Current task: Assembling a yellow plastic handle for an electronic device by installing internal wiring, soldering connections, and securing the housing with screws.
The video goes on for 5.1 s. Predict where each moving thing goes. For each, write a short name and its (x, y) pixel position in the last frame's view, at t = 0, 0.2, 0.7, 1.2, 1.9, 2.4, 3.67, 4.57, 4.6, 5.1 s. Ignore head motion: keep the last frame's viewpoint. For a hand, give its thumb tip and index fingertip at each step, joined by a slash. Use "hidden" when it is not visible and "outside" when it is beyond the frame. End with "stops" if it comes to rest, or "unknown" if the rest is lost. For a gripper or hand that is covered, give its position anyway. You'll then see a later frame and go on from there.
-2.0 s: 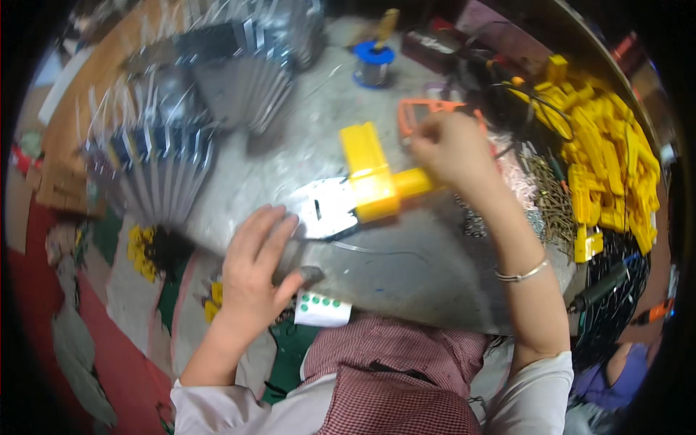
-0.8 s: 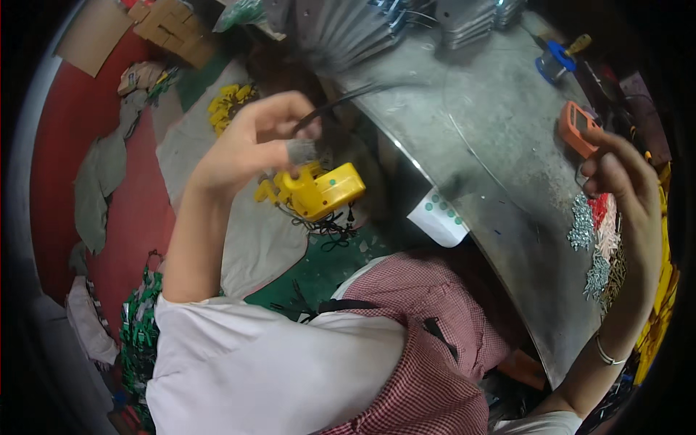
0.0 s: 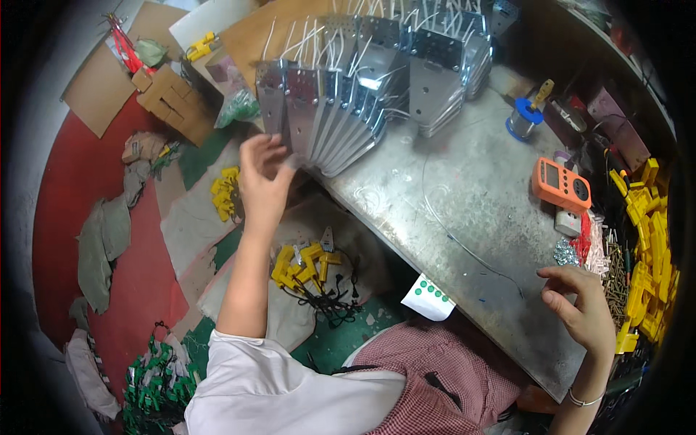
perforated metal heating plate with white wires: (272, 107) (265, 103) (530, 323) (543, 324) (526, 303) (556, 328) (562, 334) stops
black spacer ring: hidden hidden hidden (603, 289) (568, 342) (564, 339) (564, 339) hidden hidden hidden
yellow plastic handle half: hidden hidden (644, 286) (644, 286) (644, 286) (649, 288) (561, 278) (567, 307) (565, 310) (605, 301)
long brass screws: hidden hidden hidden hidden hidden hidden (624, 305) (605, 337) (607, 338) (561, 310)
left hand: (289, 157)/(272, 138) (284, 141)/(264, 116) (485, 337)/(537, 297) (527, 344)/(562, 299) (514, 350)/(562, 323) (532, 373)/(575, 305) (565, 308)/(558, 279) (548, 331)/(572, 295) (546, 330)/(570, 292) (564, 341)/(584, 305)
right hand: (545, 297)/(546, 277) (553, 304)/(553, 287) (617, 245)/(619, 245) (594, 295)/(597, 283) (539, 346)/(548, 340) (638, 297)/(651, 292) (618, 309)/(623, 301) (608, 339)/(614, 329) (614, 340)/(622, 331) (618, 345)/(630, 323)

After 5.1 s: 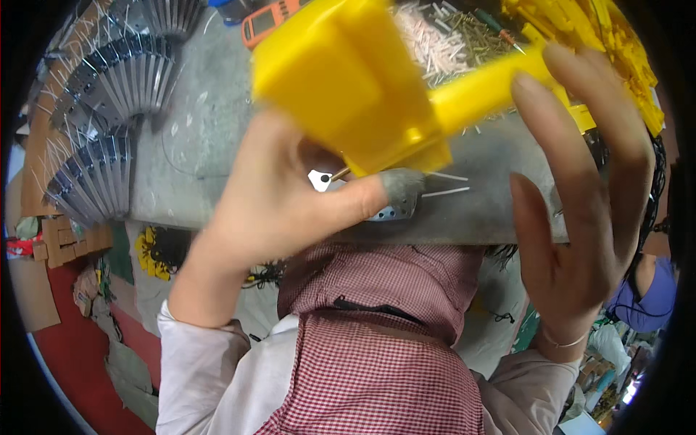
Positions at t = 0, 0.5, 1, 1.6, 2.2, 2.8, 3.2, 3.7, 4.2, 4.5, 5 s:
perforated metal heating plate with white wires: (381, 207) (370, 206) (289, 181) (294, 183) (301, 185) (298, 185) (342, 194) (342, 194) (342, 194) (362, 193) (356, 202)
black spacer ring: hidden (401, 206) hidden hidden hidden hidden (385, 196) (385, 196) (385, 196) (388, 197) (381, 198)
yellow plastic handle half: (391, 109) (434, 192) (409, 173) (412, 179) (419, 188) stops
dark green electric screwdriver: hidden hidden hidden (634, 174) (566, 168) (551, 172) (546, 174) (542, 183) (545, 181) stops
left hand: (391, 209)/(396, 132) (389, 246)/(396, 159) (371, 244)/(453, 200) (379, 210)/(436, 147) (380, 232)/(447, 155) (384, 234)/(449, 162) (327, 144)/(333, 117) (318, 155)/(327, 135) (337, 153)/(339, 140) (361, 204)/(360, 190) (354, 196)/(361, 176)
right hand: (525, 161)/(517, 104) (473, 215)/(474, 184) (453, 212)/(454, 188) (607, 171)/(612, 156) (610, 171)/(587, 144) (595, 177)/(573, 150) (589, 169)/(569, 145) (591, 179)/(573, 154) (593, 176)/(574, 150) (596, 186)/(577, 157) (594, 179)/(571, 152)

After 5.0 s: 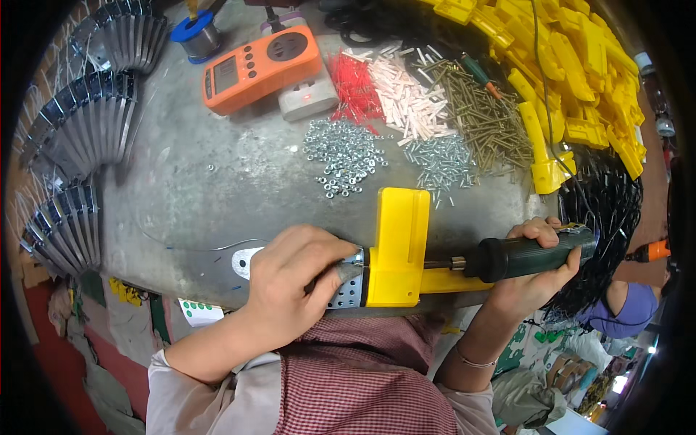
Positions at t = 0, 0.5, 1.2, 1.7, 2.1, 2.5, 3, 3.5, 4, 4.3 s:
perforated metal heating plate with white wires: (339, 278) (348, 281) (333, 280) (334, 277) (336, 279) (329, 276) (316, 269) (322, 256) stops
dark green electric screwdriver: (533, 254) (532, 255) (533, 286) (530, 290) (528, 289) (521, 287) (521, 283) (529, 286) stops
left hand: (338, 271)/(346, 255) (344, 278)/(357, 262) (373, 308)/(358, 251) (370, 305)/(358, 249) (349, 304)/(369, 257) (343, 296)/(361, 250) (310, 185)/(314, 180) (334, 300)/(334, 296) (336, 300)/(336, 297) (336, 299)/(344, 290)
right hand: (578, 249)/(560, 223) (579, 245)/(561, 221) (583, 287)/(574, 258) (581, 292)/(571, 265) (576, 289)/(566, 263) (571, 285)/(561, 261) (568, 284)/(560, 257) (573, 289)/(562, 263) stops

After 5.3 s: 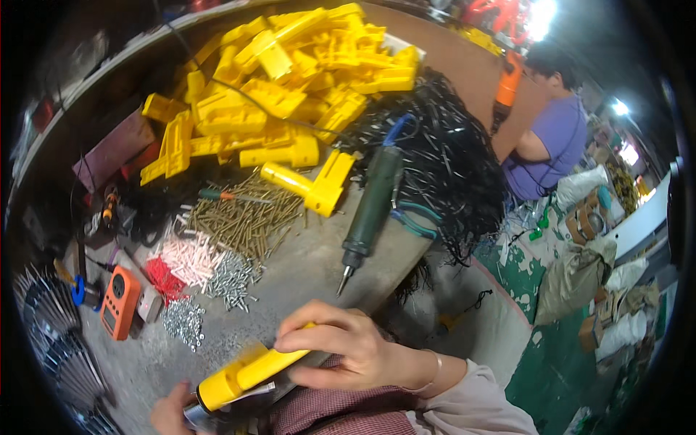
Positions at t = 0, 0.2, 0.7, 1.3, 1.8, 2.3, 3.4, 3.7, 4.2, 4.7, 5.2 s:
perforated metal heating plate with white wires: (198, 415) (223, 383) (186, 387) stops
yellow plastic handle half: (239, 377) (260, 366) (230, 356) (230, 356) (260, 343) (229, 377) stops
black power cord with plug: hidden hidden (448, 128) (466, 76) (521, 81) (547, 66) (241, 351) (292, 403) (114, 354) (113, 354) (113, 341)
left hand: (204, 409)/(183, 385) (221, 400)/(194, 360) (202, 396)/(167, 361) (182, 396)/(162, 369) (276, 336)/(293, 322) (427, 148)/(423, 162) (304, 431)/(304, 407) (277, 431)/(280, 397) (134, 420)/(152, 412) (124, 411)/(140, 403) (126, 402)/(139, 391)
right hand: (295, 370)/(281, 344) (281, 322)/(287, 314) (448, 118)/(446, 120) (479, 64)/(465, 76) (553, 31)/(538, 25) unknown

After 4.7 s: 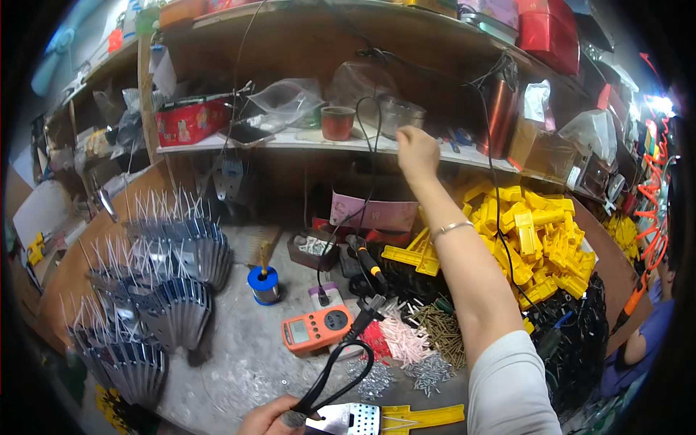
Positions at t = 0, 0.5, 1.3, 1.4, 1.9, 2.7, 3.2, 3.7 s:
black power cord with plug: (335, 370) (353, 364) (395, 390) (425, 394) (453, 426) (523, 404) (557, 371) (569, 396)
left hand: (296, 410)/(312, 411) (312, 407)/(325, 404) outside/(368, 430) outside/(399, 433) outside/(463, 430) outside (556, 388)/(599, 370) (571, 346)/(572, 352)
right hand: (396, 135)/(397, 134) (409, 143)/(408, 141) (385, 403)/(363, 382) (414, 434)/(388, 421) outside (491, 413)/(489, 413) (547, 365)/(542, 368) (546, 398)/(547, 398)

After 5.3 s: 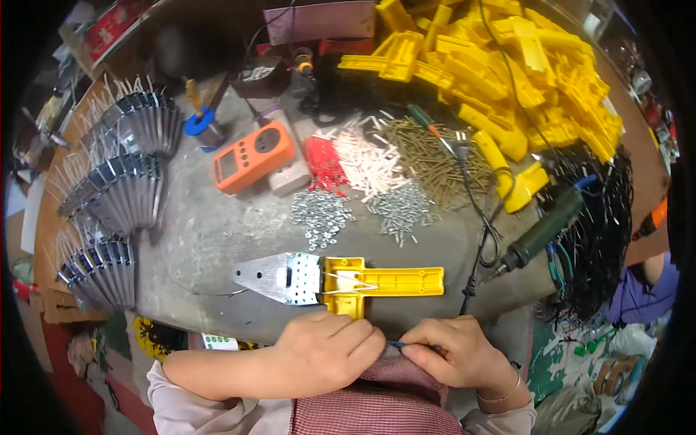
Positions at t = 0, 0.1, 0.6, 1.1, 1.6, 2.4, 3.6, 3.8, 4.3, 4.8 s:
black power cord with plug: (487, 228) (484, 216) (477, 231) (491, 249) (491, 234) (491, 230) (496, 227) (495, 229) (496, 231) (490, 229)
small white insulating sleeve: hidden hidden hidden hidden (353, 272) (385, 310) (459, 278) (450, 284) (448, 286) (423, 299)
small white insulating sleeve: hidden hidden hidden hidden hidden hidden hidden (364, 247) (367, 271) (393, 295)
left hand: (361, 355)/(371, 340) (357, 341)/(369, 319) (325, 165)/(339, 162) (335, 226)/(334, 213) (355, 280)/(357, 266) (363, 312)/(381, 303) (370, 214)/(379, 203) (380, 267)/(377, 251) (378, 289)/(375, 272) (386, 306)/(396, 264)
right hand: (402, 356)/(404, 345) (401, 336)/(399, 329) (382, 277)/(390, 268) (392, 285)/(399, 280) (399, 305)/(401, 297) (385, 313)/(395, 290) (433, 275)/(429, 277) (421, 284)/(420, 285) (417, 286)/(417, 291) (427, 304)/(432, 295)

